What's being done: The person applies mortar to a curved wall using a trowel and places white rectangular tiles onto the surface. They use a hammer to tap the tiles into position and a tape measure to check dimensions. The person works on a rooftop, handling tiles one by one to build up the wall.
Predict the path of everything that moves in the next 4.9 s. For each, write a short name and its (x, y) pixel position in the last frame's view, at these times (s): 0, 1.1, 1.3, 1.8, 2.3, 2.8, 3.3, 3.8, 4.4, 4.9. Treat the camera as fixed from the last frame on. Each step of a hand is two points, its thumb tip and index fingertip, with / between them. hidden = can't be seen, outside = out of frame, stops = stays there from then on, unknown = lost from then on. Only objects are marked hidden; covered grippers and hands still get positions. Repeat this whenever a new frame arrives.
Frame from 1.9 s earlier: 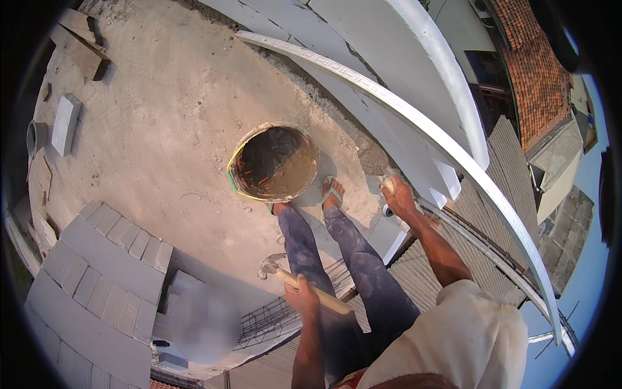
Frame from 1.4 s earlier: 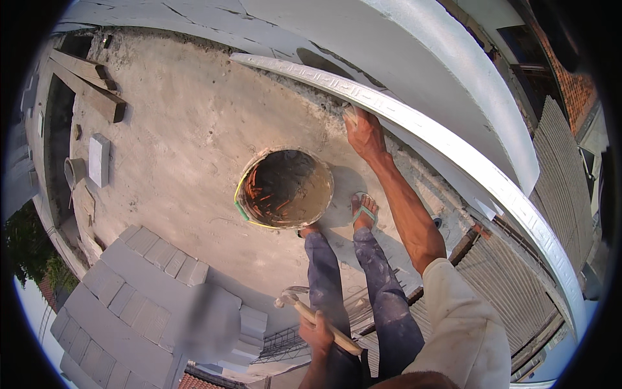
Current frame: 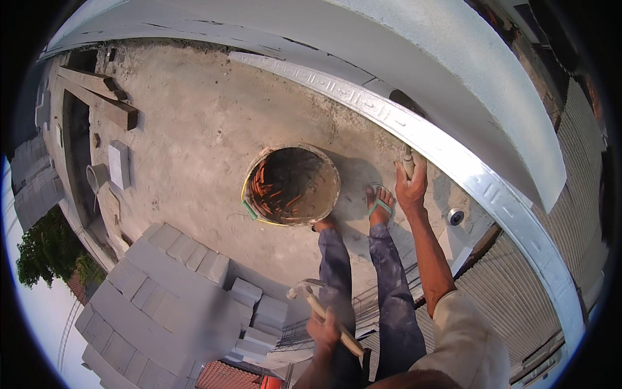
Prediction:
mortar trowel with wooden handle: (407, 156) (495, 96) (495, 126) (367, 15) outside (416, 78) (416, 80) (460, 124) (514, 170) (484, 152)
claw hammer with wooden handle: (324, 315) (270, 338) (269, 361) (294, 335) (301, 337) (295, 335) (292, 326) (292, 315) (295, 311) (300, 307)
left hand: (329, 307)/(327, 308) (280, 329)/(283, 330) (281, 345)/(283, 347) (305, 315)/(308, 318) (310, 319)/(315, 321) (303, 318)/(309, 319) (302, 309)/(306, 312) (305, 303)/(307, 307) (307, 297)/(306, 298) (312, 286)/(310, 291)
right hand: (398, 166)/(409, 154) (526, 120)/(521, 108) (522, 144)/(516, 139) (412, 23)/(407, 30) outside (436, 91)/(439, 86) (457, 104)/(451, 91) (481, 142)/(481, 135) (520, 178)/(521, 176) (503, 173)/(503, 164)

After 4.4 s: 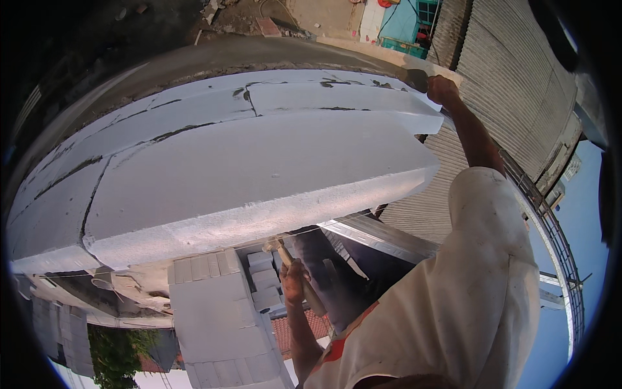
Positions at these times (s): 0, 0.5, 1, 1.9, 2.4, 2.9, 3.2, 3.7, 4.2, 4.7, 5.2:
mortar trowel with wooden handle: (418, 81) (381, 79) (270, 80) (120, 116) (62, 208) (294, 279) (329, 240) (262, 185) (276, 146) (264, 179) (297, 163)
claw hammer with wooden handle: (296, 273) (298, 269) (292, 250) (300, 270) (304, 280) (298, 293) (295, 290) (255, 239) (235, 207) (242, 224) (248, 219)
left hand: (297, 262)/(298, 262) (296, 254)/(297, 255) (298, 248)/(302, 248) (301, 251)/(303, 253) (305, 265)/(308, 263) (299, 278)/(300, 277) (296, 278)/(300, 279) (257, 235)/(254, 236) (260, 218)/(256, 219) (236, 215)/(232, 209) (201, 204)/(206, 193)
right hand: (427, 88)/(428, 83) (405, 93)/(404, 82) (308, 88)/(305, 73) (154, 113)/(157, 95) (101, 216)/(99, 180) (321, 289)/(321, 280) (338, 251)/(338, 246) (290, 179)/(288, 175) (304, 144)/(298, 138) (291, 178)/(292, 171) (322, 165)/(318, 163)

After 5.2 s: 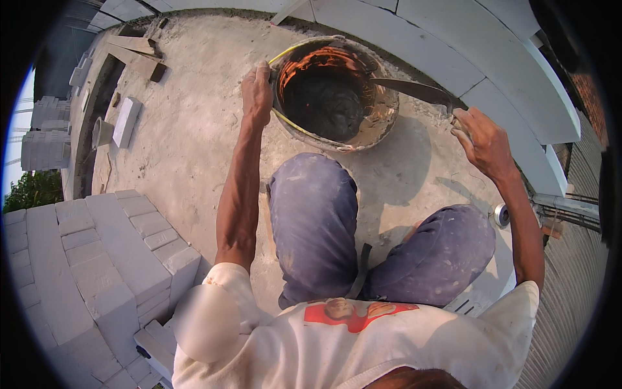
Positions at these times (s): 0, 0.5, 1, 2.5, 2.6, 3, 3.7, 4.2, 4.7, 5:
mortar trowel with wooden handle: (426, 94) (391, 58) (380, 157) (368, 117) (368, 116) (376, 116) (372, 131) (342, 117) (356, 126) (380, 117)
orange mortar bucket: (332, 94) (356, 97) (370, 114) (362, 108) (363, 108) (360, 106) (360, 110) (358, 107) (348, 103) (354, 100)
left hand: (263, 64)/(275, 76) (334, 31)/(331, 42) (347, 39)/(349, 47) (324, 45)/(326, 59) (325, 45)/(327, 59) (319, 42)/(322, 57) (325, 45)/(329, 58) (315, 45)/(319, 59) (305, 47)/(310, 62) (317, 44)/(318, 55)
right hand: (457, 130)/(455, 111) (428, 84)/(424, 71) (399, 165)/(403, 172) (387, 136)/(384, 124) (388, 130)/(386, 118) (396, 126)/(394, 117) (387, 141)/(387, 136) (346, 115)/(344, 126) (379, 134)/(379, 130) (391, 127)/(389, 122)

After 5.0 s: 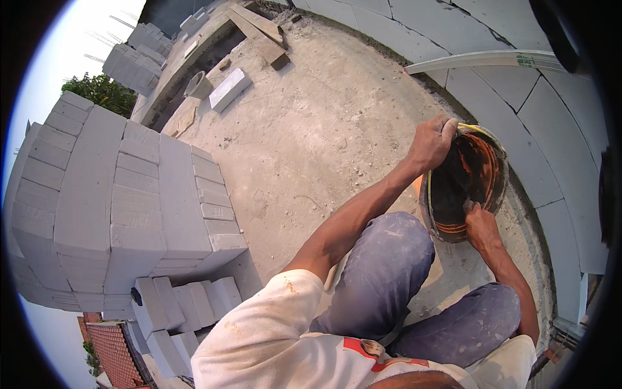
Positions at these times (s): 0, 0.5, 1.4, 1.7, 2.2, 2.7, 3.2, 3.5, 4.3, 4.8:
mortar trowel with wooden handle: (466, 200) (454, 164) stops
orange mortar bucket: (463, 183) (422, 157) (417, 161) stops
left hand: (450, 120)/(446, 128) (367, 121)/(373, 133) outside/(302, 387) (228, 387)/(247, 377) (219, 365)/(232, 368) (212, 309)/(234, 319) (182, 99)/(192, 114) (195, 47)/(205, 59) (170, 71)/(185, 71) (209, 35)/(221, 48)
right hand: (472, 213)/(472, 208) (507, 303)/(490, 272) outside/(490, 375) (552, 356)/(547, 340) (534, 216)/(500, 160) (487, 188)/(481, 177) (381, 13)/(386, 15) (358, 37)/(394, 34) (229, 83)/(240, 109) (251, 13)/(281, 15)

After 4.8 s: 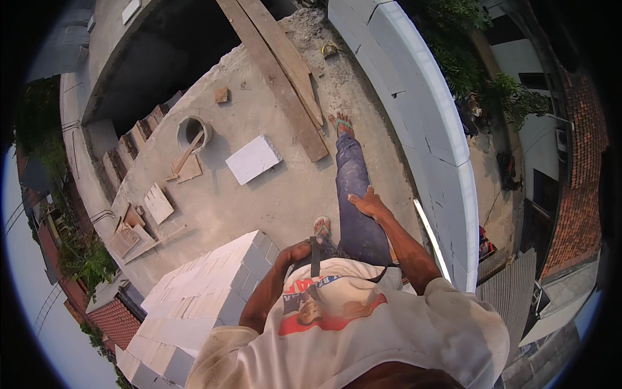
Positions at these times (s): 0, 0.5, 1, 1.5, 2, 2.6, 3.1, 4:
yellow and black tape measure: (329, 50) (329, 50) (341, 79) (403, 171) (332, 265) (353, 342) (352, 359) (413, 353)
left hand: (322, 247)/(323, 239) (388, 169)/(389, 157) (386, 162)/(391, 155) (309, 205)/(304, 204) (338, 227)/(344, 232) (371, 321)/(356, 323) (360, 349)/(350, 346) (405, 352)/(408, 344)
right hand: (350, 196)/(370, 189) (345, 84)/(347, 73) (349, 88)/(343, 77) (406, 179)/(400, 165) (312, 261)/(329, 237) (347, 329)/(359, 320) (348, 351)/(349, 345) (391, 359)/(390, 357)

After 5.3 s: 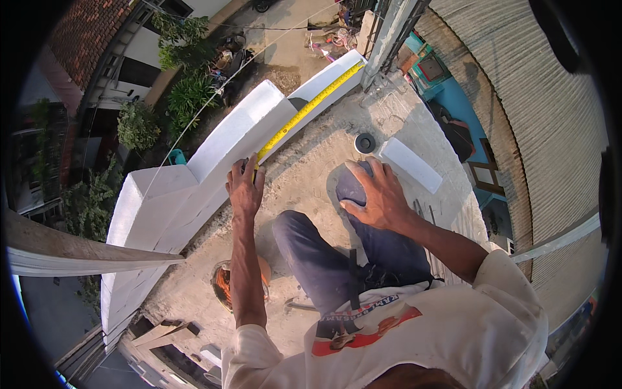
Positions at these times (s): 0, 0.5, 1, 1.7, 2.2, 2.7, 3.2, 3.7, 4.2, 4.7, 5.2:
yellow and black tape measure: (250, 169) (259, 144) (265, 139) (263, 141) (262, 145) stops
left hand: (262, 173)/(253, 157) (274, 150)/(265, 134) (281, 145)/(272, 128) (279, 146)/(271, 130) (279, 149)/(270, 135) stops
right hand: (349, 206)/(353, 165) (329, 170)/(337, 134) (322, 164)/(327, 127) (321, 165)/(326, 129) (320, 165)/(326, 129) (322, 164)/(325, 129) (321, 164)/(326, 129) (320, 165)/(326, 129) (317, 166)/(323, 130) (320, 168)/(326, 131) (323, 166)/(328, 131)

